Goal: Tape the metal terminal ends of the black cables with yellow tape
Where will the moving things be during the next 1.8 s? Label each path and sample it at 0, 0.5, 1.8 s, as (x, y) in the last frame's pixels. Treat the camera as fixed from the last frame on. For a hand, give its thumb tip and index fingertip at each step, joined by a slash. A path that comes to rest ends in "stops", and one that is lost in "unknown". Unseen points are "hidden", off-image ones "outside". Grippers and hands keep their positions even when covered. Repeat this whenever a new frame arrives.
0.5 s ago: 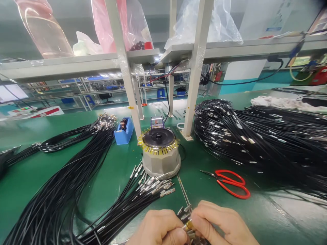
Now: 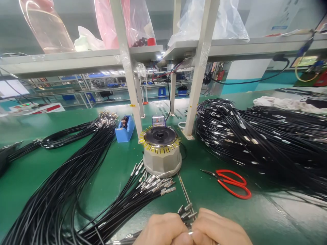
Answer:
left hand: (188, 233)/outside (144, 224)/(140, 241) outside/(157, 232)

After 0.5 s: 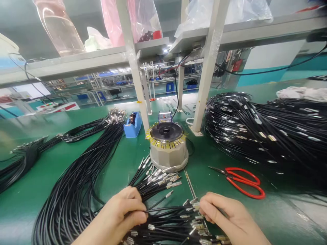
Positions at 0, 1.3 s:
left hand: (150, 212)/(146, 225) (158, 232)/(162, 220)

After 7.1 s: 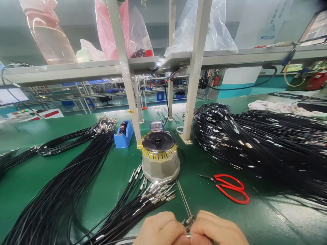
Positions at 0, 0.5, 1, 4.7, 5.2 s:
black cable with metal terminal: hidden hidden hidden (173, 218) (183, 232)

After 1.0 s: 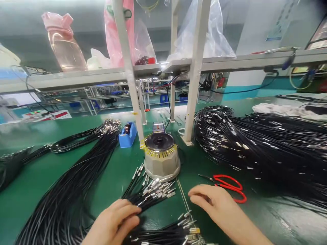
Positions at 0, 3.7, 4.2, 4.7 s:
black cable with metal terminal: hidden (172, 210) (179, 219) (154, 181)
left hand: (143, 212)/(149, 209) (170, 211)/(171, 226) (187, 219)/(167, 234) (157, 185)/(157, 196)

